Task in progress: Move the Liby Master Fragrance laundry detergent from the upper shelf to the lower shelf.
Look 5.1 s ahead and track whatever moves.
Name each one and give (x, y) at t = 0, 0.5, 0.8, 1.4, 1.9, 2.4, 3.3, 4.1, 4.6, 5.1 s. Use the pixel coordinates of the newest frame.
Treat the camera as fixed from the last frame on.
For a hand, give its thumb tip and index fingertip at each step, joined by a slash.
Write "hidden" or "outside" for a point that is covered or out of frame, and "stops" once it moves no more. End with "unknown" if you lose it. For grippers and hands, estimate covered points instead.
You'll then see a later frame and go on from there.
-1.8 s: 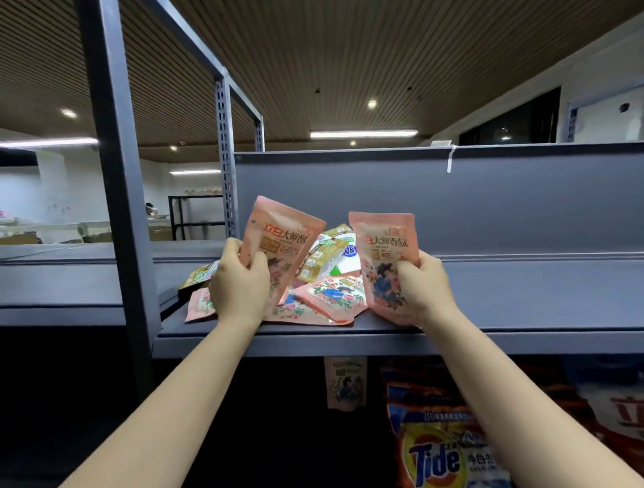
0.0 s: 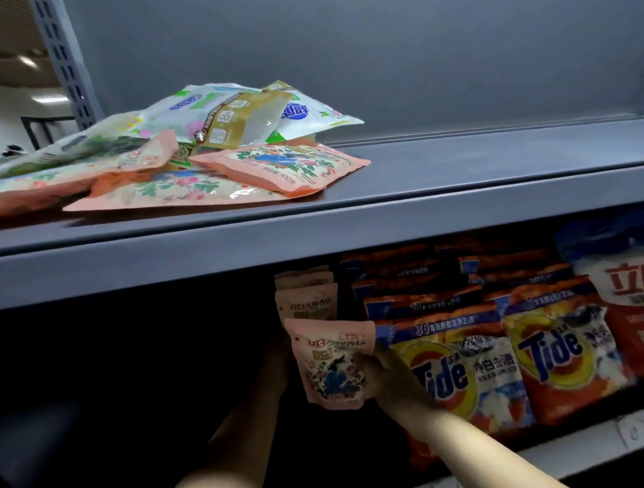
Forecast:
pink Liby detergent pouch: (86, 176) (86, 176) (86, 176) (86, 176) (86, 176) (125, 158) (201, 173) (168, 91) (133, 6) (300, 366)
pink Liby detergent pouch: (284, 166) (284, 166) (284, 166) (284, 166) (284, 166) (284, 166) (363, 173) (385, 155) (469, 176) (469, 325)

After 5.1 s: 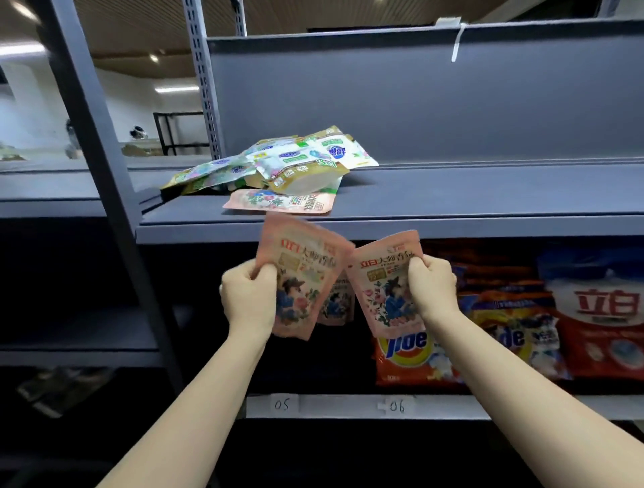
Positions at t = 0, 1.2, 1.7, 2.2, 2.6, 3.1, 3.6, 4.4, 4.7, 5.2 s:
pink Liby detergent pouch: (300, 275) hidden (333, 281) (333, 282) (327, 276) stops
pink Liby detergent pouch: (387, 285) hidden (327, 303) stops
pink Liby detergent pouch: (280, 201) (280, 201) (280, 201) (280, 201) (280, 201) (280, 201) (285, 196) (353, 168) (360, 153) (354, 178)

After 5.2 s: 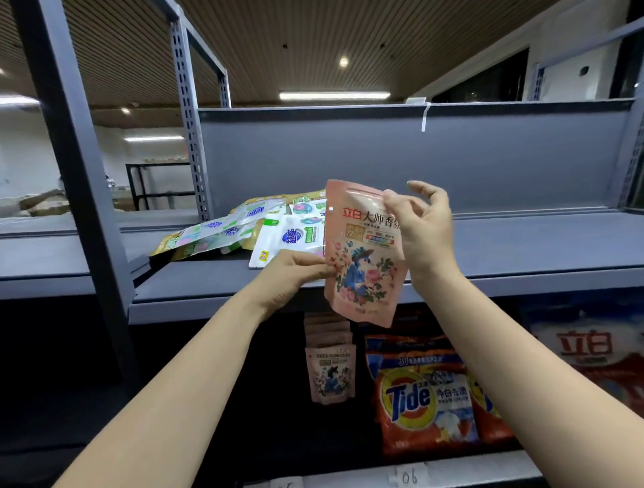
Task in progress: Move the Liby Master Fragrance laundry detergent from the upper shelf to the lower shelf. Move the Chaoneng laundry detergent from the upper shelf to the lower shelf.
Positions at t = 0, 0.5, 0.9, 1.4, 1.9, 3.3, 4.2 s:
pink Liby detergent pouch: (364, 254) (372, 271) (368, 361) (335, 399) (330, 383) stops
left hand: (333, 272)/(341, 271) (339, 278)/(343, 270) (304, 295)/(298, 285) (304, 315)/(296, 282) (296, 314)/(294, 279) (295, 323)/(293, 280) (229, 248)/(218, 233)
right hand: (385, 193)/(404, 186) (386, 251)/(378, 241) (374, 332)/(369, 338) (347, 379)/(355, 369) (339, 375)/(345, 364) (351, 362)/(353, 345) (317, 244)/(320, 237)

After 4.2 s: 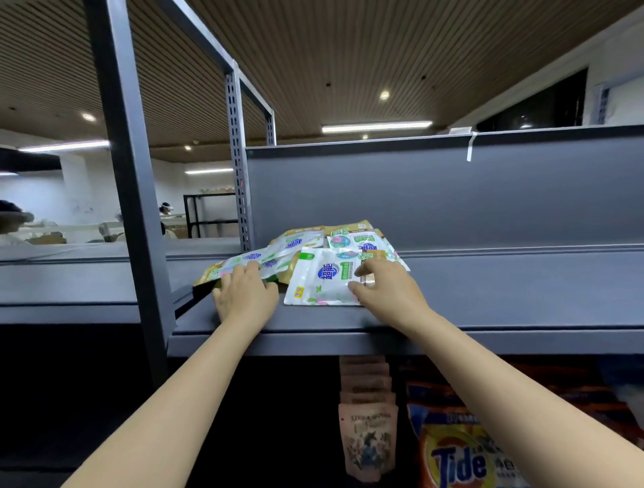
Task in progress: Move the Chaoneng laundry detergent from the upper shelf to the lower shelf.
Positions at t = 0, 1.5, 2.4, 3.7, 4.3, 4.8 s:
white Chaoneng detergent pouch: (332, 277) (392, 239) (388, 257) (292, 456) (290, 421) (290, 399)
white Chaoneng detergent pouch: (247, 261) (298, 290) (277, 270) hidden hidden (302, 358)
left hand: (265, 281)/(255, 265) (308, 265)/(302, 261) (231, 277)/(230, 278) unknown
right hand: (353, 280)/(356, 272) (414, 227)/(426, 231) (424, 254)/(410, 271) (329, 448)/(318, 446) unknown

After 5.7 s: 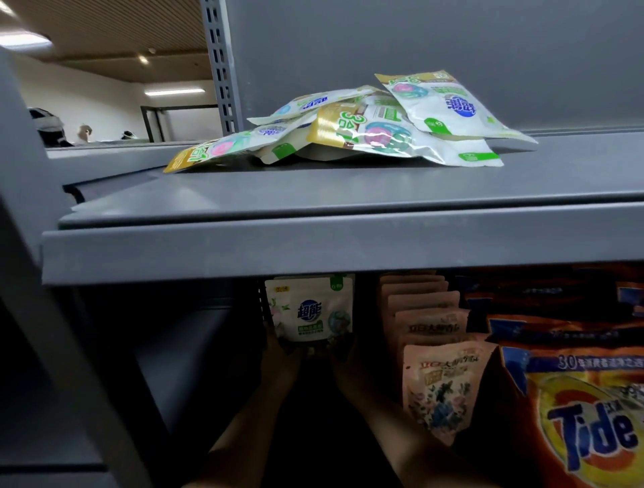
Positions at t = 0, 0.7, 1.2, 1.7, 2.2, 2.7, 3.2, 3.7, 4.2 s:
white Chaoneng detergent pouch: (310, 317) (327, 326) stops
white Chaoneng detergent pouch: (450, 107) (450, 107) (450, 107) (457, 109) (535, 12) (599, 39) (637, 35) (632, 21) hidden
white Chaoneng detergent pouch: (392, 135) (392, 135) (392, 135) (393, 132) (451, 150) (477, 187) (474, 161) outside outside
left hand: (307, 345)/(273, 318) (309, 367)/(297, 387) (357, 93)/(348, 99) (357, 110)/(327, 88) (411, 112)/(384, 117) (456, 107)/(401, 139) (384, 119)/(392, 115) outside (92, 5)/(119, 35)
right hand: (329, 343)/(351, 326) (382, 393)/(383, 389) (584, 82)/(592, 133) (485, 125)/(492, 132) outside/(631, 15) outside outside outside/(643, 3) unknown

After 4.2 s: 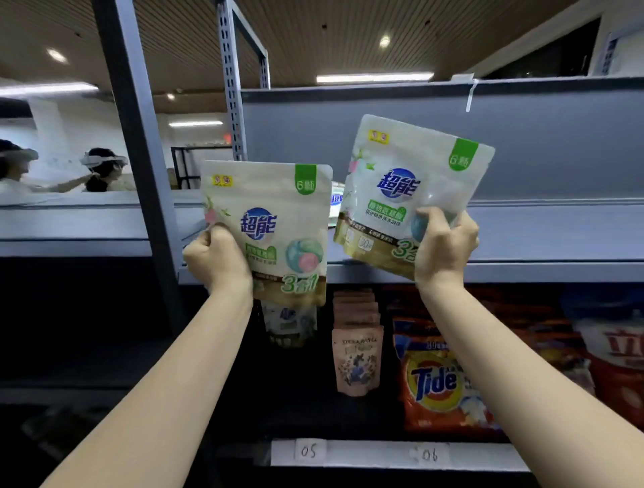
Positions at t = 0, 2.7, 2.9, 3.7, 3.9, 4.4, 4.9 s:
white Chaoneng detergent pouch: (408, 199) (284, 334) stops
white Chaoneng detergent pouch: (268, 233) hidden (284, 302) (284, 302) (284, 302) hidden hidden
white Chaoneng detergent pouch: (337, 202) (337, 202) (337, 202) (337, 202) (337, 202) (332, 202) (352, 197)
white Chaoneng detergent pouch: (291, 193) (291, 193) (291, 193) (291, 193) (291, 193) (292, 192) (311, 190)
right hand: (425, 206)/(422, 203) (300, 361)/(312, 352) (299, 361)/(315, 345) (342, 233)/(348, 254) (358, 217)/(357, 227) (347, 214)/(355, 210) (385, 192)/(385, 185)

